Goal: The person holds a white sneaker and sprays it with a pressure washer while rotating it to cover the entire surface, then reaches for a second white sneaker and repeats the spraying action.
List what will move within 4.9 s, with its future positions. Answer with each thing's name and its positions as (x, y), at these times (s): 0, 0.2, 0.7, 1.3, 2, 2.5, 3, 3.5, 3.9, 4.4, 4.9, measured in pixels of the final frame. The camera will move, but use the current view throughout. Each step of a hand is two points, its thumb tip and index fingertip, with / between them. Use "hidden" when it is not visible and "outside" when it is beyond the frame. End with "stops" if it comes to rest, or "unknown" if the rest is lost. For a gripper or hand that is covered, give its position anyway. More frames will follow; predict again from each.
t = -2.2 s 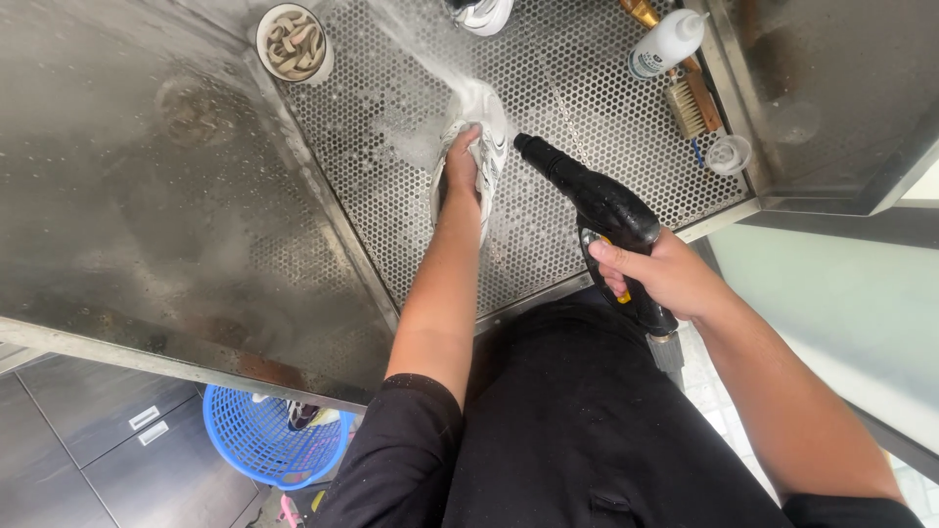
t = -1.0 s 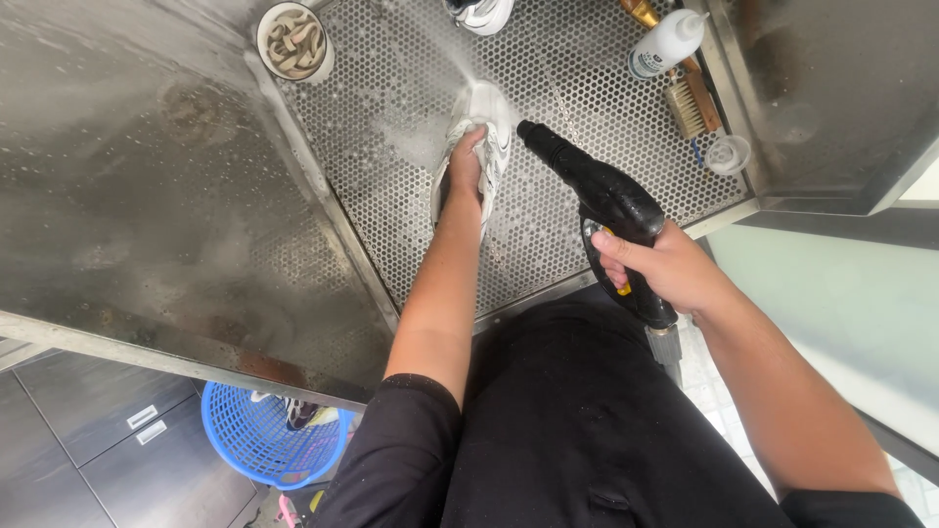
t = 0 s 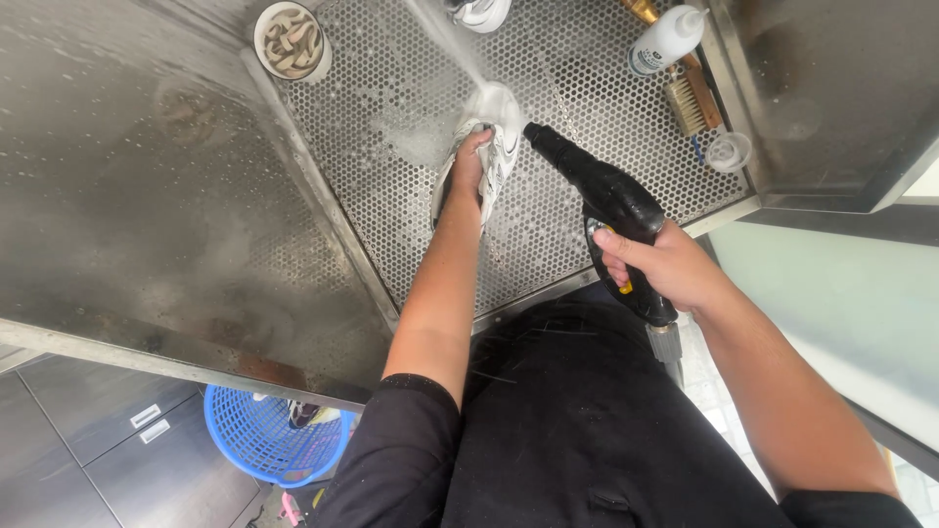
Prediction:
white sneaker: (483, 147) (484, 147) (485, 155) (473, 158) (475, 195) (494, 181) (488, 178) stops
black pressure washer gun: (615, 202) (614, 205) (626, 199) (662, 212) (707, 219) (717, 235) (737, 242) (756, 245) (747, 253) (746, 249) (742, 247)
left hand: (487, 131)/(494, 121) (489, 131)/(496, 123) (497, 151)/(511, 142) (511, 166)/(510, 156) (527, 214)/(503, 216) (532, 192)/(523, 195) (524, 181)/(516, 190) (526, 177)/(518, 185) (523, 178)/(518, 182) (526, 176)/(519, 183) (527, 178)/(524, 187)
right hand: (596, 236)/(606, 243) (594, 238)/(606, 245) (611, 230)/(613, 231) (650, 245)/(652, 249) (705, 255)/(710, 258) (725, 267)/(722, 271) (740, 275)/(743, 281) (753, 281)/(760, 286) (744, 288)/(753, 294) (742, 287)/(754, 296) (737, 284)/(756, 296)

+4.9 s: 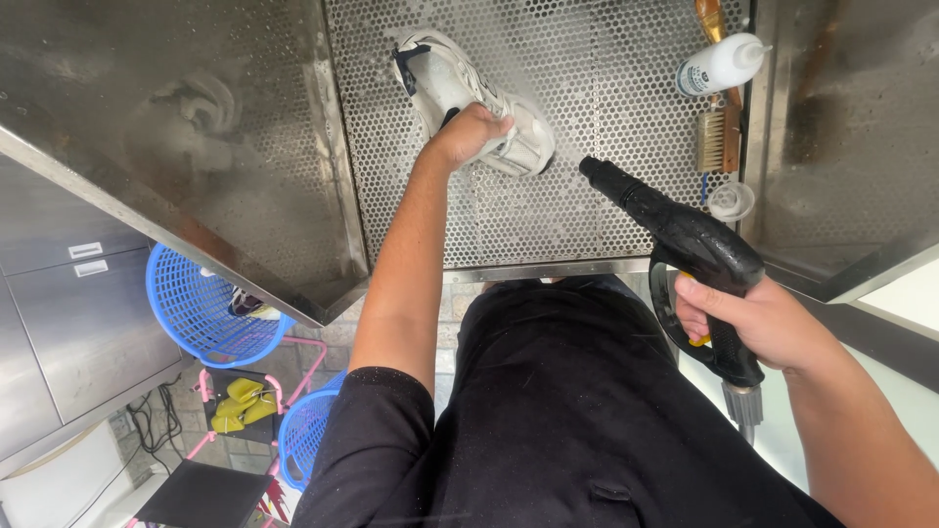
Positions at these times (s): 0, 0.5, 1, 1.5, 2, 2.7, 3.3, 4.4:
white sneaker: (475, 103) (478, 106) (477, 109) (474, 108) (474, 107) (472, 108) (444, 122) (460, 163)
black pressure washer gun: (695, 246) (699, 242) (695, 243) (692, 243) (689, 249) (692, 249) (681, 235) (659, 244)
left hand: (513, 121)/(508, 133) (513, 125)/(503, 127) (516, 127)/(500, 118) (512, 124)/(502, 124) (513, 123)/(490, 114) (511, 118)/(500, 129) (489, 154)/(472, 138) (501, 181)/(446, 195)
right hand: (678, 283)/(690, 300) (678, 281)/(690, 298) (674, 283)/(686, 300) (675, 286)/(680, 295) (672, 287)/(679, 300) (673, 287)/(681, 301) (664, 284)/(667, 283) (644, 285)/(647, 284)

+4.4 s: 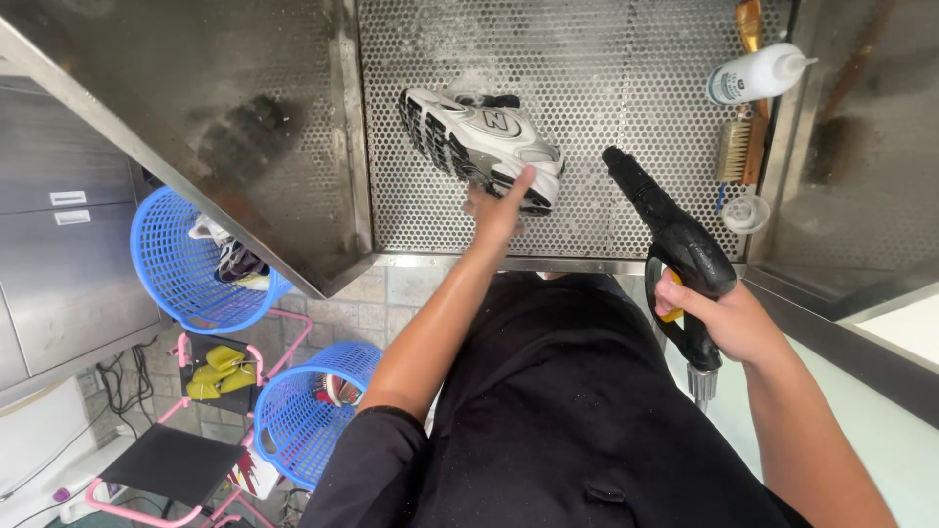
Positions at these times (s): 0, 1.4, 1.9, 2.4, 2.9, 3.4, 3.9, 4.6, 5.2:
white sneaker: (481, 144) (491, 82) (491, 78) (491, 80) (495, 77) (495, 80) (496, 79) (474, 84) (455, 84)
black pressure washer gun: (682, 246) (607, 252) (602, 249) (599, 246) (598, 242) (604, 236) (623, 229) (658, 223) (660, 226)
left hand: (522, 167)/(463, 175) (469, 112)/(450, 88) (469, 112)/(450, 87) (471, 112)/(453, 89) (474, 112)/(454, 89) (474, 114)/(455, 91) (473, 113)/(456, 90) (478, 116)/(500, 101) (440, 103)/(464, 82)
right hand: (662, 286)/(664, 286) (593, 291)/(613, 303) (588, 290)/(607, 302) (585, 285)/(606, 303) (583, 282)/(606, 299) (586, 275)/(606, 289) (602, 267)/(611, 277) (649, 256)/(642, 262) (644, 265)/(645, 273)

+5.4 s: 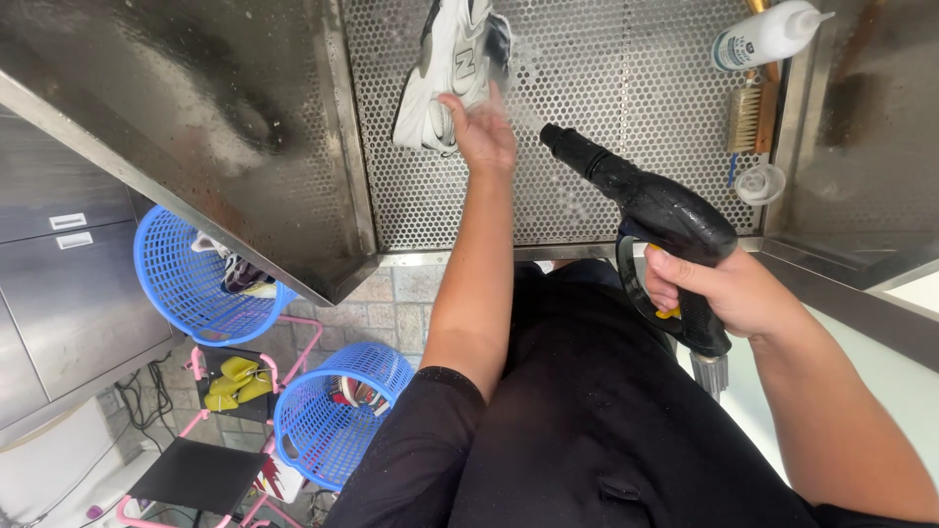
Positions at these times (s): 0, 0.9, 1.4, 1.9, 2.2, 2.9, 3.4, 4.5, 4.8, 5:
white sneaker: (453, 73) (456, 72) (458, 71) (455, 70) (458, 70) (458, 70) (459, 66) (434, 44) stops
black pressure washer gun: (668, 216) (658, 208) (674, 198) (654, 206) (656, 203) (658, 197) (653, 211) (658, 222) stops
left hand: (438, 99)/(464, 76) (443, 99)/(474, 74) (447, 99)/(467, 78) (447, 99)/(473, 76) (448, 99)/(474, 78) (448, 101)/(473, 79) (503, 128)/(495, 104) (522, 77)/(482, 55) (507, 36)/(498, 52) (494, 40)/(499, 49)
right hand: (651, 255)/(659, 268) (642, 246)/(645, 256) (656, 238)/(656, 241) (637, 244)/(641, 254) (637, 240)/(641, 254) (639, 241)/(644, 251) (627, 257)/(635, 258) (635, 267)/(644, 267) (640, 271)/(650, 271) (638, 271)/(650, 272)

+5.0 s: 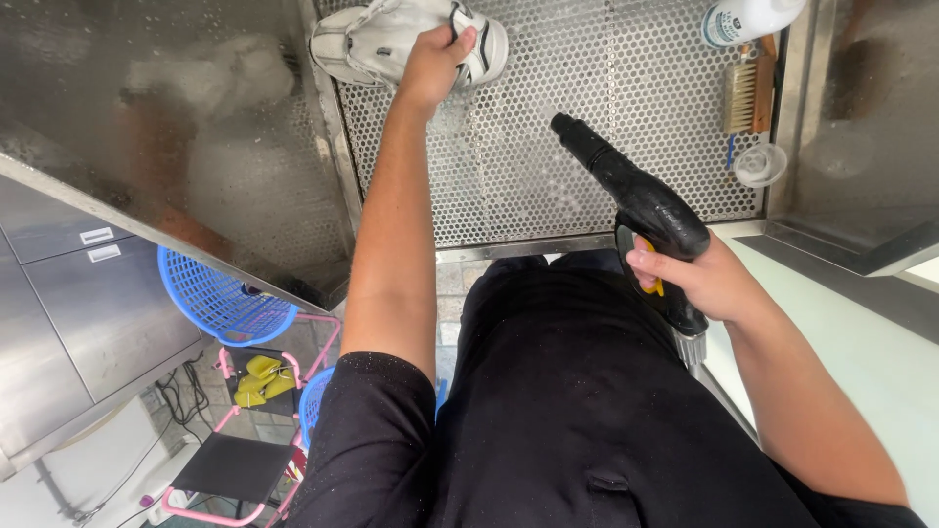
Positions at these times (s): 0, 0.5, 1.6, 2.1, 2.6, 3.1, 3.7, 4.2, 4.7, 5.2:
white sneaker: (409, 44) (410, 44) (411, 48) (413, 48) (414, 49) (416, 48) (412, 50) (411, 87) (400, 97) (393, 87)
black pressure washer gun: (653, 210) (646, 204) (645, 203) (643, 199) (644, 195) (647, 193) (652, 194) (667, 194) (662, 120) (673, 71)
left hand: (472, 29)/(479, 37) (471, 31)/(483, 47) (439, 9)/(471, 39) (444, 12)/(464, 38) (448, 15)/(468, 44) (444, 15)/(472, 46) (461, 18)/(474, 44) (463, 131)/(453, 128) (400, 125)/(405, 113) (363, 109)/(352, 105)
right hand: (630, 261)/(643, 261) (624, 254)/(640, 257) (620, 256)/(637, 260) (619, 253)/(635, 256) (617, 249)/(636, 251) (619, 245)/(639, 250) (625, 240)/(637, 242) (642, 237)/(649, 238) (665, 142)/(684, 125) (716, 160)/(735, 108)

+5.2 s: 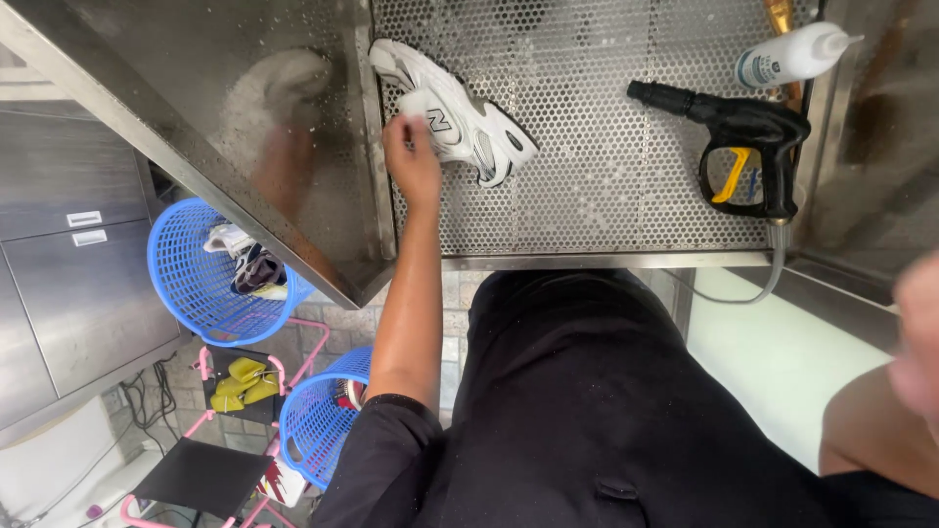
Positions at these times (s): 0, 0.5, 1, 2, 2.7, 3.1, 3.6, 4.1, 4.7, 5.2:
white sneaker: (453, 114) (453, 114) (451, 111) (475, 140) (481, 111) (473, 112) (477, 103) (467, 111) (462, 117) (463, 117)
black pressure washer gun: (741, 129) (741, 129) (741, 129) (735, 137) (711, 208) (700, 200) (696, 200) (679, 201) (654, 247) (643, 254)
left hand: (418, 124)/(408, 119) (436, 170)/(421, 160) (463, 137)/(467, 131) (476, 166)/(452, 161) (443, 65)/(460, 67) (450, 84)/(438, 59) (519, 116)/(498, 92) (502, 136)/(493, 120) (448, 121)/(466, 117) (449, 122)/(470, 116)
right hand: (791, 214)/(819, 168) (683, 244)/(687, 197) (614, 216)/(604, 166) (744, 188)/(791, 156) (696, 249)/(703, 234) (672, 240)/(675, 233) (670, 247)/(675, 228) (664, 246)/(665, 234) (657, 290)/(648, 287) (645, 298)/(643, 300)

